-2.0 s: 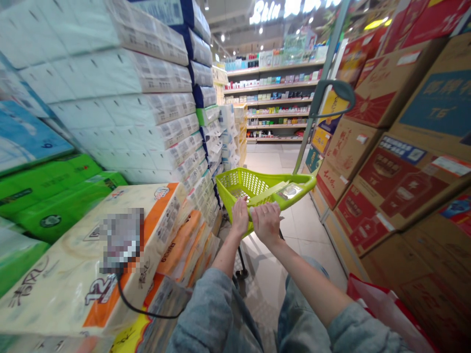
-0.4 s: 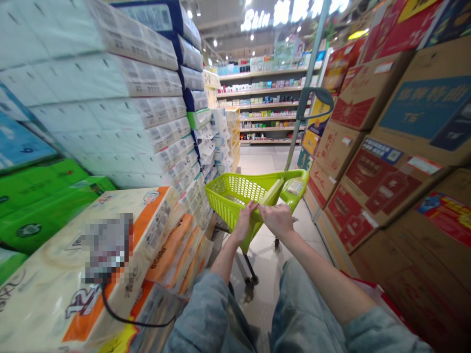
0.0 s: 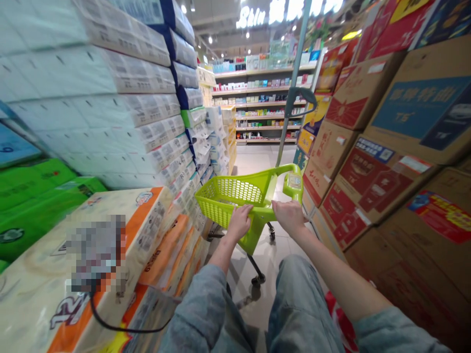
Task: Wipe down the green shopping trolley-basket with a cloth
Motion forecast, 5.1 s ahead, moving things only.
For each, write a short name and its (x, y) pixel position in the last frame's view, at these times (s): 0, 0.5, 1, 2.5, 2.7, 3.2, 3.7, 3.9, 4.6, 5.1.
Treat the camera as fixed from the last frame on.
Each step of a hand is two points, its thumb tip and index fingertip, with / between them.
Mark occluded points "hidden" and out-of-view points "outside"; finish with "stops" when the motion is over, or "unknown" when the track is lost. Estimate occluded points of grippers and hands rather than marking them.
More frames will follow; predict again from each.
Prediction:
green shopping trolley: (247, 204) (246, 205) (247, 206) (254, 207) (253, 207) (254, 207) (254, 210) (253, 208) (254, 209) (256, 211)
grey-white cloth: hidden hidden (287, 209) (276, 184) (273, 180) (273, 180) (282, 196) (286, 201) (283, 209) (286, 210)
left hand: (247, 218)/(254, 207) (253, 225)/(260, 209) (257, 223)/(263, 215) (275, 220)/(273, 219) (274, 221)/(272, 220) (276, 219)/(273, 219) (276, 220)/(271, 221) (277, 220)/(272, 221) (254, 218)/(252, 220) (259, 220)/(256, 223)
right hand: (273, 202)/(278, 211) (264, 207)/(269, 212) (275, 210)/(279, 213) (274, 184)/(278, 177) (272, 181)/(276, 175) (274, 183)/(276, 174) (281, 200)/(284, 188) (286, 203)/(286, 202) (278, 219)/(278, 205) (291, 221)/(283, 206)

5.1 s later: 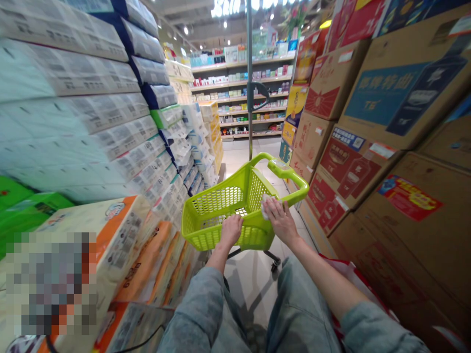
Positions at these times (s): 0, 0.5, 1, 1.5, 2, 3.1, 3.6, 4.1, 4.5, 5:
green shopping trolley: (240, 210) (241, 208) (232, 213) (235, 216) (235, 220) stops
grey-white cloth: (268, 207) (286, 201) (240, 221) (250, 217) (236, 240) (255, 232) (232, 245) (233, 244) (227, 250) (245, 238)
left hand: (242, 219)/(241, 222) (244, 223)/(244, 219) (231, 229)/(232, 227) (224, 234)/(224, 235) (225, 239)/(225, 241) (220, 247)/(216, 249) (221, 247)/(216, 248) (221, 249)/(217, 250) (216, 250)/(217, 250) (216, 247)/(218, 248)
right hand: (273, 217)/(264, 203) (277, 211)/(287, 198) (241, 226)/(235, 216) (247, 223)/(246, 213) (240, 236)/(232, 225) (255, 227)/(253, 219) (232, 241)/(230, 238) (230, 239)/(237, 239) (227, 246)/(230, 244) (244, 233)/(245, 233)

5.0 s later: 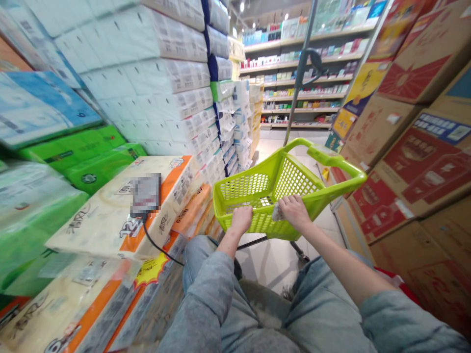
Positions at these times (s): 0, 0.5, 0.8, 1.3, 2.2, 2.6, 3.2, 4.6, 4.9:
grey-white cloth: (279, 211) (281, 212) (294, 209) (276, 212) (279, 213) (305, 205) (299, 207) (313, 201) (299, 201)
right hand: (279, 206)/(280, 207) (284, 207)/(283, 206) (298, 202)/(296, 202) (280, 209)/(279, 208) (284, 208)/(285, 207) (310, 199)/(308, 197) (299, 201)/(301, 201) (318, 197)/(312, 187) (293, 207)/(299, 192)

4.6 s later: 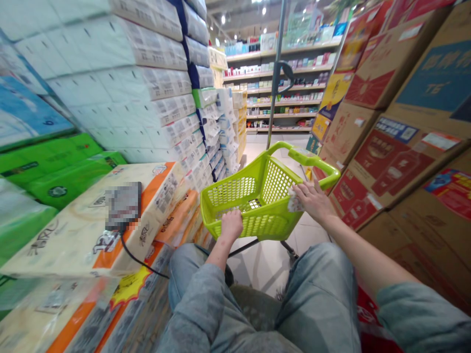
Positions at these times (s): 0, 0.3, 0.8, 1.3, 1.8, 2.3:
grey-white cloth: (295, 200) (282, 200) (303, 184) (288, 199) (276, 211) (274, 210)
right hand: (299, 195)/(293, 186) (278, 207)/(282, 192) (297, 191)/(317, 180) unknown

